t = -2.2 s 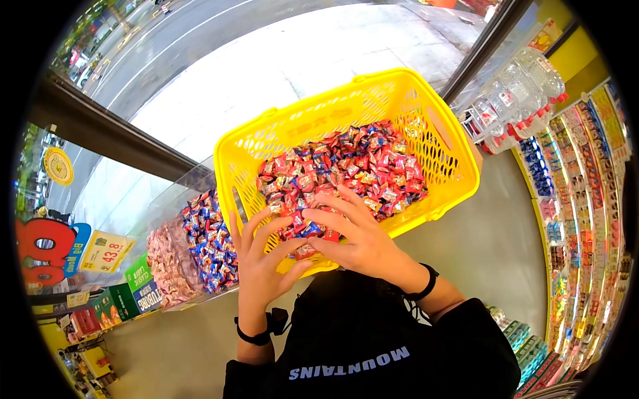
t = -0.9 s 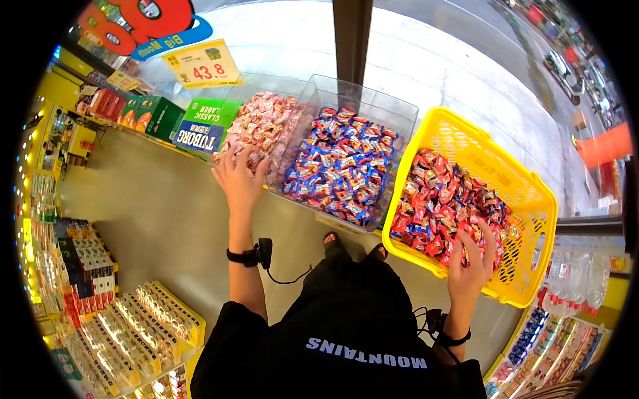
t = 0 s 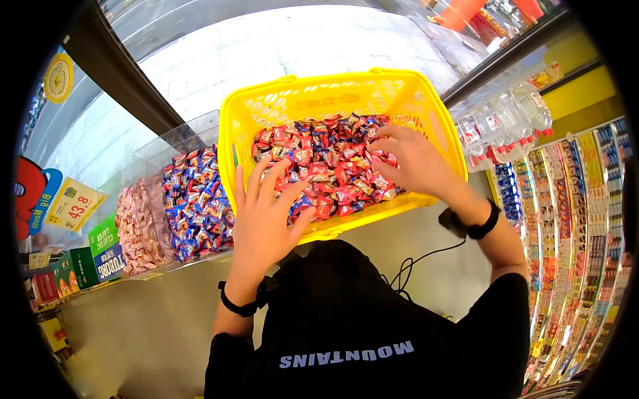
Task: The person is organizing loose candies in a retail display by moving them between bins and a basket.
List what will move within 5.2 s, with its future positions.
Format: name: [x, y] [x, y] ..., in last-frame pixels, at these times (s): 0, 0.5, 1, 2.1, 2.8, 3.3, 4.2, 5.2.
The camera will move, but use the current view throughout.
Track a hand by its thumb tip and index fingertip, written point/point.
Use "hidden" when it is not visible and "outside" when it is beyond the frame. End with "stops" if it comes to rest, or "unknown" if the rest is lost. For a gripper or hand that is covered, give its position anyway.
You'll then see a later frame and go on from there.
pale pink wrapped candy: hidden hidden hidden [307, 211] [169, 242] hidden hidden hidden
left hand: [309, 209]/[301, 186] [304, 208]/[298, 184] [303, 207]/[296, 183] [304, 214]/[303, 204] [167, 249]/[158, 250] [147, 256]/[144, 253] [272, 209]/[275, 179] [343, 146]/[338, 141]
right hand: [374, 167]/[371, 151] [358, 142]/[353, 132] [358, 142]/[357, 135] [318, 215]/[313, 199] [271, 225]/[263, 218] [276, 216]/[266, 211] [369, 197]/[369, 181] [427, 170]/[430, 158]

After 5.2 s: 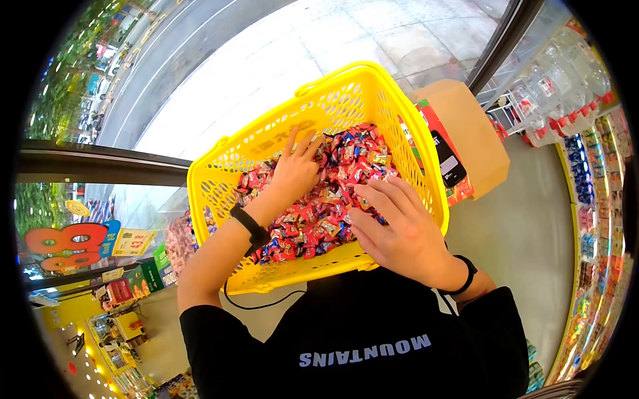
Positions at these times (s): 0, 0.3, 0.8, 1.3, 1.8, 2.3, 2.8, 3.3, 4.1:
pale pink wrapped candy: hidden hidden [324, 236] [259, 279] [216, 299] [172, 273] hidden hidden hidden
left hand: [318, 175]/[312, 170] [316, 178]/[312, 175] [311, 242]/[310, 237] [252, 277]/[244, 277] [223, 301]/[212, 292] [177, 276]/[168, 275] [170, 271]/[159, 267] [226, 277]/[217, 265] [237, 266]/[229, 250]
right hand: [361, 228]/[361, 213] [361, 227]/[357, 213] [352, 238]/[347, 217] [272, 283]/[265, 275] [222, 301]/[214, 296] [221, 273]/[206, 269] [221, 273]/[207, 268] [239, 280]/[225, 273] [332, 172]/[333, 167]

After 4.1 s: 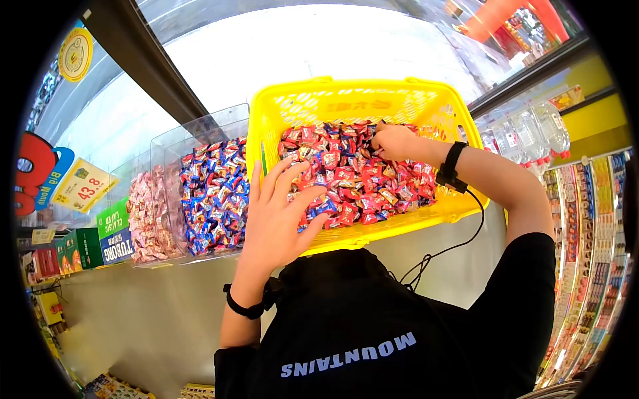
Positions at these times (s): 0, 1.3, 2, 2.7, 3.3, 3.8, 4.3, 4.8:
right hand: [379, 154]/[379, 151] [362, 185]/[342, 170] [390, 158]/[381, 147] [365, 180]/[347, 179] [360, 175]/[333, 167] [357, 166]/[331, 145] [357, 213]/[320, 185] [346, 240]/[325, 193]

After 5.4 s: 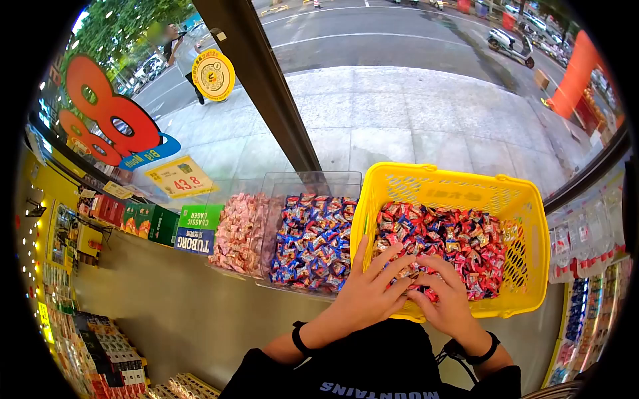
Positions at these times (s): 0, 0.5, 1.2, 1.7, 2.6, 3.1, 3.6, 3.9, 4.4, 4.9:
blue wrapped candy: [410, 283] [361, 272] hidden hidden hidden hidden hidden hidden hidden hidden
pink-red wrapped candy: hidden hidden hidden hidden [339, 301] [307, 274] hidden hidden hidden hidden
pink-red wrapped candy: hidden hidden hidden hidden hidden hidden hidden hidden [383, 285] [333, 303]
left hand: [404, 295]/[408, 280] [355, 274]/[356, 262] [322, 268]/[320, 254] [322, 268]/[318, 255] [327, 310]/[325, 286] [314, 277]/[306, 274] [313, 266]/[307, 254] [312, 266]/[306, 254] [314, 276]/[310, 262] [325, 304]/[321, 296]
right hand: [409, 295]/[417, 282] [412, 295]/[416, 283] [428, 263]/[430, 251] [417, 253]/[427, 237] [342, 310]/[344, 303] [383, 293]/[384, 282] [402, 277]/[404, 268] [398, 278]/[404, 267] [367, 287]/[372, 283] [346, 313]/[346, 306]

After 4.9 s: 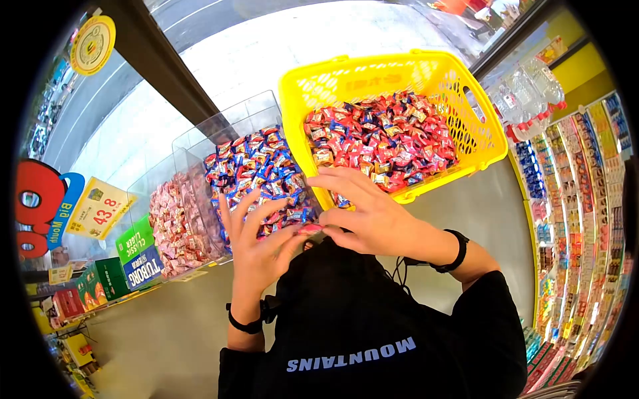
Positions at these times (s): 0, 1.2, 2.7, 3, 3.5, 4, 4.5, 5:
left hand: [302, 237]/[292, 230] [416, 76]/[426, 56] [437, 144]/[437, 123] [416, 146]/[413, 127] [427, 123]/[424, 99] [431, 129]/[420, 104] [431, 126]/[421, 103] [449, 118]/[444, 98]
right hand: [330, 231]/[327, 221] [484, 115]/[486, 102] [483, 120]/[485, 103] [481, 120]/[483, 104] stops

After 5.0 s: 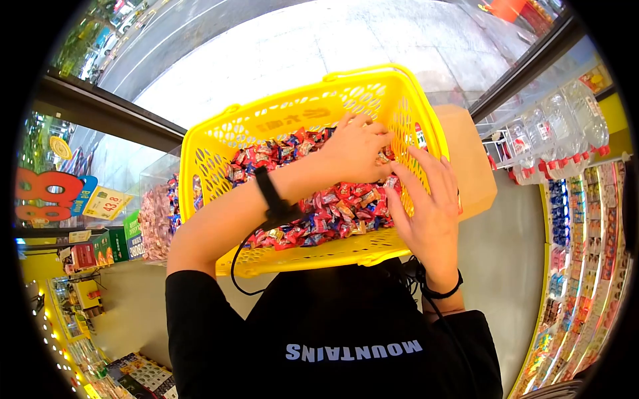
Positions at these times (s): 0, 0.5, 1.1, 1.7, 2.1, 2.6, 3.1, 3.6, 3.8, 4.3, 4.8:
pink-red wrapped candy: hidden [366, 225] [312, 227] [189, 236] hidden hidden hidden hidden hidden hidden hidden
left hand: [383, 170]/[388, 137] [358, 230]/[397, 189] [300, 240]/[302, 217] [183, 236]/[175, 234] [182, 221]/[175, 210] [188, 239]/[177, 219] [226, 246]/[218, 215] [223, 245]/[217, 218] [222, 246]/[216, 219] [222, 245]/[216, 218] [219, 251]/[208, 236]
right hand: [392, 192]/[396, 166] [393, 195]/[403, 177] [320, 236]/[331, 225] [216, 245]/[208, 236] [226, 230]/[217, 217] [219, 234]/[208, 222] [302, 191]/[298, 160] [342, 168]/[337, 140] [341, 168]/[336, 139] [315, 189]/[302, 146] [239, 274]/[208, 248]

